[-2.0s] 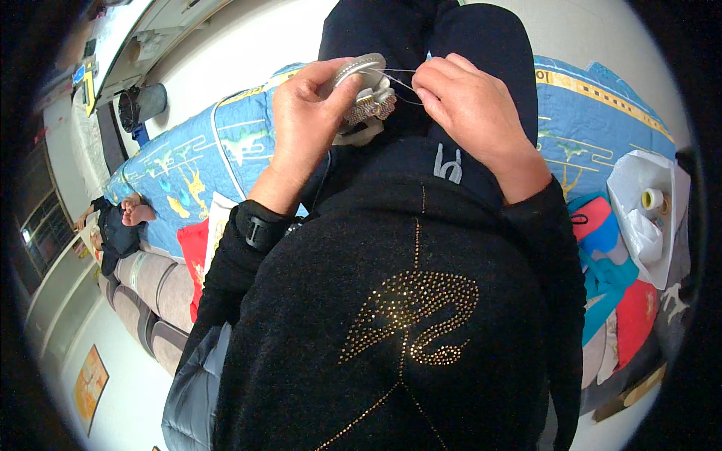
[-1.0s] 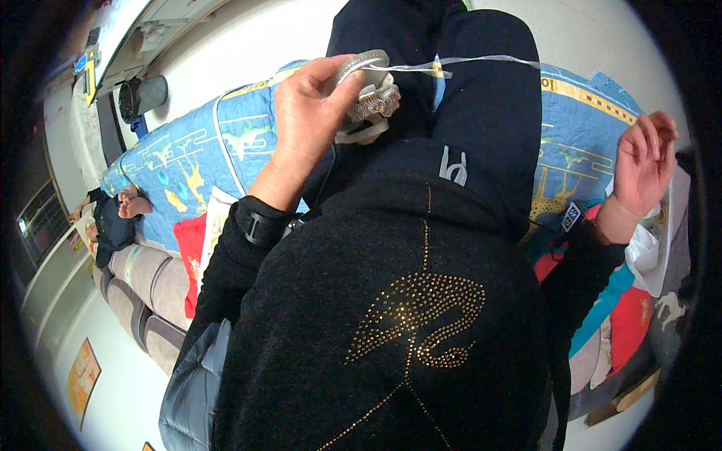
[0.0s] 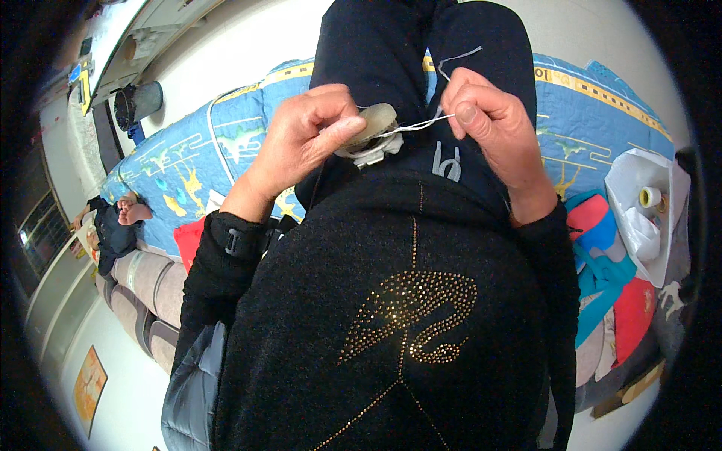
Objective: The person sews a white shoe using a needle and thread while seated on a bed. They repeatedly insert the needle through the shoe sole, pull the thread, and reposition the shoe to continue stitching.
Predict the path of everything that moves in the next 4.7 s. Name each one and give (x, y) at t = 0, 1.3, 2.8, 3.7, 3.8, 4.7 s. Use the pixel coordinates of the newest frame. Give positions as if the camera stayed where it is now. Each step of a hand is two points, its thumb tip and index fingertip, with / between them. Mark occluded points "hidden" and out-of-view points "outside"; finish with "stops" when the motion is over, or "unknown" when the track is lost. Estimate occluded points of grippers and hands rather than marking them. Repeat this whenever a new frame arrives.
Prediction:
small white shoe with rhinestone bow: (371, 133) (452, 93) (480, 141) (464, 128) (459, 130) (473, 129)
white thread: (423, 123) (389, 110) (467, 101) (476, 92) (471, 94) (482, 91)
left hand: (365, 120)/(351, 126) (333, 80)/(321, 106) (454, 112)/(472, 100) (412, 29)/(415, 60) (406, 29)/(410, 59) (469, 60)/(478, 78)
right hand: (451, 109)/(460, 133) (562, 75)/(560, 122) (555, 36)/(542, 88) (525, 32)/(516, 62) (516, 36)/(498, 65) (535, 20)/(510, 41)

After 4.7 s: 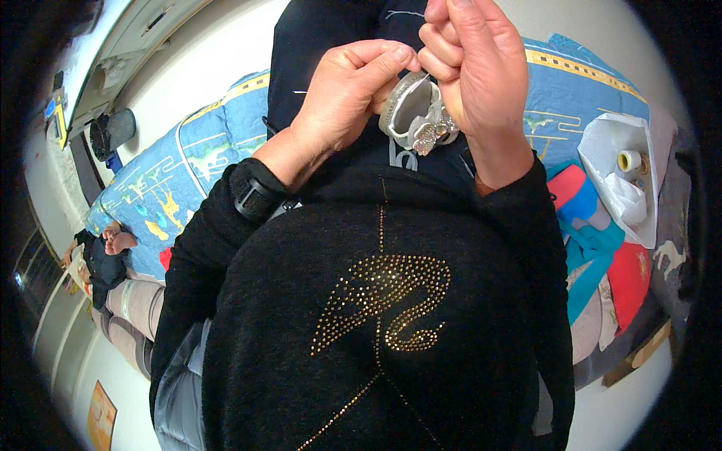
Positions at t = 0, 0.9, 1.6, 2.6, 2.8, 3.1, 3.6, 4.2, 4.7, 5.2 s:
small white shoe with rhinestone bow: (416, 114) (387, 94) (401, 90) (406, 99) (405, 101) (404, 98) (397, 99) (397, 113) (393, 103) (393, 102)
white thread: (420, 74) (378, 45) (372, 42) hidden hidden hidden hidden hidden (362, 50) (361, 52)
left hand: (406, 47)/(419, 64) (350, 35)/(371, 43) (362, 38)/(388, 37) (374, 57)/(372, 41) (369, 59)/(369, 39) (366, 63)/(372, 39) (368, 69)/(374, 42) (370, 67)/(377, 41) (360, 88)/(358, 59) (358, 109)/(339, 82)
right hand: outside/(437, 19) (384, 26)/(376, 16) (378, 29)/(384, 41) (366, 28)/(375, 46) (369, 31)/(379, 51) (372, 26)/(376, 48) (363, 36)/(364, 53) (359, 50)/(359, 67) (361, 43)/(393, 61) (362, 50)/(405, 60)

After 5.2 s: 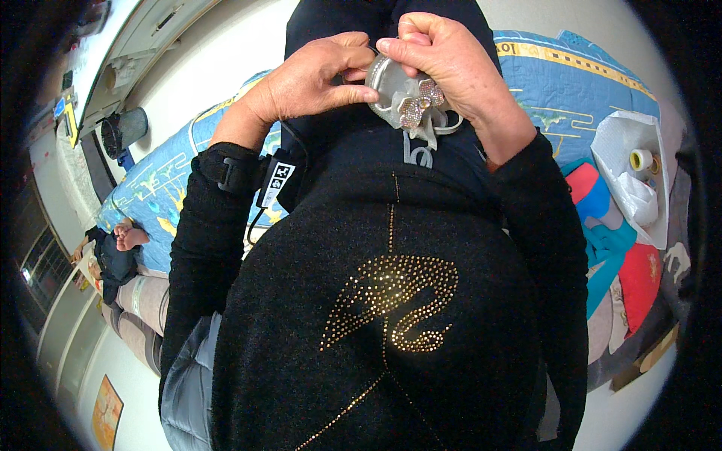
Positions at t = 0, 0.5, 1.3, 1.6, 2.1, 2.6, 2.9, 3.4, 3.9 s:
small white shoe with rhinestone bow: (408, 97) (408, 97) (408, 87) (403, 84) (348, 61) (301, 120) (297, 118) (304, 114) (307, 110)
white thread: (375, 48) (380, 47) (392, 27) (434, 34) (460, 70) (409, 68) stops
brass-handled sewing awl: hidden hidden hidden hidden hidden hidden hidden (538, 156) (421, 143)
left hand: (373, 104)/(353, 77) (382, 99)/(338, 80) (376, 63)/(377, 59) (365, 65)/(358, 61) (309, 50)/(295, 52) (271, 94)/(262, 93) (267, 93)/(266, 85) (271, 75)/(312, 69) (259, 64)/(306, 53)
right hand: (377, 45)/(419, 55) (391, 37)/(420, 54) (400, 17)/(399, 43) (471, 11)/(464, 24) (563, 100)/(554, 97) (497, 128)/(494, 128) (498, 144)/(495, 136) (555, 125)/(545, 113) (398, 86)/(372, 48)

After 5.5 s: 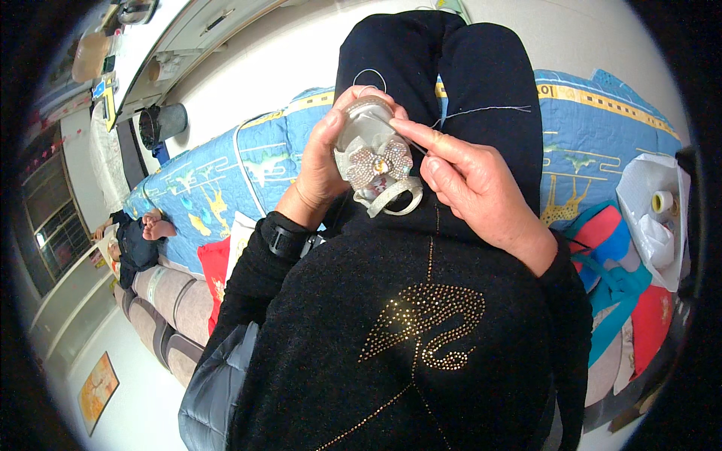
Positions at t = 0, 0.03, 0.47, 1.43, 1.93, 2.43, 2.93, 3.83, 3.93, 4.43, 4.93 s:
small white shoe with rhinestone bow: (376, 158) (376, 158) (374, 157) (376, 155) (385, 166) (406, 190) (400, 200) (399, 200) (400, 199) stops
brass-handled sewing awl: (422, 151) (422, 151) (421, 151) hidden hidden (455, 196) hidden hidden hidden hidden hidden
left hand: (334, 110)/(390, 102) (334, 110)/(390, 102) (328, 101)/(385, 103) (334, 99)/(386, 100) (360, 133)/(400, 118) (421, 221)/(427, 164) (417, 234)/(430, 184) (418, 234)/(427, 194) stops
right hand: (427, 164)/(398, 125) (427, 164)/(398, 124) (425, 165)/(396, 126) (430, 160)/(400, 124) (456, 180)/(423, 142) (468, 212)/(448, 190) (466, 216)/(448, 201) (462, 221)/(440, 202) (461, 221)/(441, 201) (459, 218)/(438, 200) (461, 217)/(435, 198)

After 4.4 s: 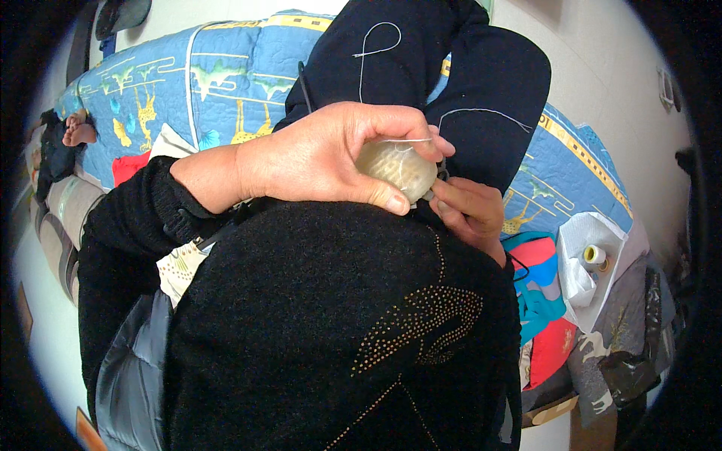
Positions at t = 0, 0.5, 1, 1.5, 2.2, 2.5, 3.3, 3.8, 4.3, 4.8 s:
small white shoe with rhinestone bow: (398, 170) (401, 169) (401, 164) (394, 157) (383, 149) (380, 151) (428, 120) stops
white thread: (453, 110) (453, 110) (453, 110) (372, 108) (376, 80) (360, 72) (414, 124) (421, 125) (408, 140) (420, 131)
brass-handled sewing awl: hidden hidden (418, 163) (422, 164) (392, 146) (393, 150) hidden hidden hidden hidden
left hand: (408, 215)/(431, 174) (407, 217)/(429, 176) (406, 199)/(438, 153) (390, 142)/(394, 135) (350, 136)/(376, 103) (364, 157)/(372, 138) (421, 126)/(413, 123) (439, 118)/(430, 124) (428, 134)/(421, 132) (421, 137)/(416, 136)
right hand: (428, 203)/(419, 180) (432, 204)/(419, 177) (432, 189)/(421, 164) (435, 182)/(425, 158) (430, 182)/(411, 150) (424, 185)/(413, 152) (424, 155)/(428, 150) (445, 161)/(440, 154) (427, 181)/(430, 170) (446, 147)/(447, 150)

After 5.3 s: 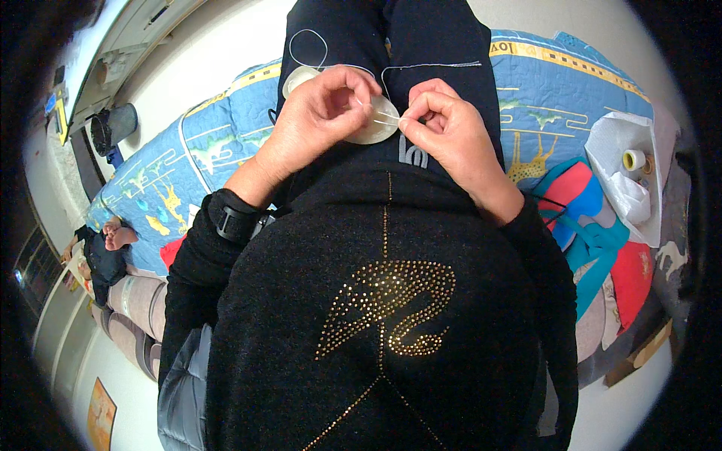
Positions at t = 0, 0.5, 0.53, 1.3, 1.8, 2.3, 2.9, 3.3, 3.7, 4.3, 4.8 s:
white thread: (386, 117) (383, 122) (383, 122) (390, 121) (379, 121) (381, 126) (380, 125) (381, 128) (388, 123) (385, 96) (385, 94)
left hand: (371, 107)/(371, 100) (375, 115)/(391, 104) (376, 118)/(391, 107) (381, 125)/(391, 122) (383, 143)/(378, 129) (387, 145)/(392, 115) (383, 137)/(378, 123) (384, 142)/(381, 125) (380, 136)/(378, 127) (378, 131)/(375, 125) (374, 127)/(365, 122)

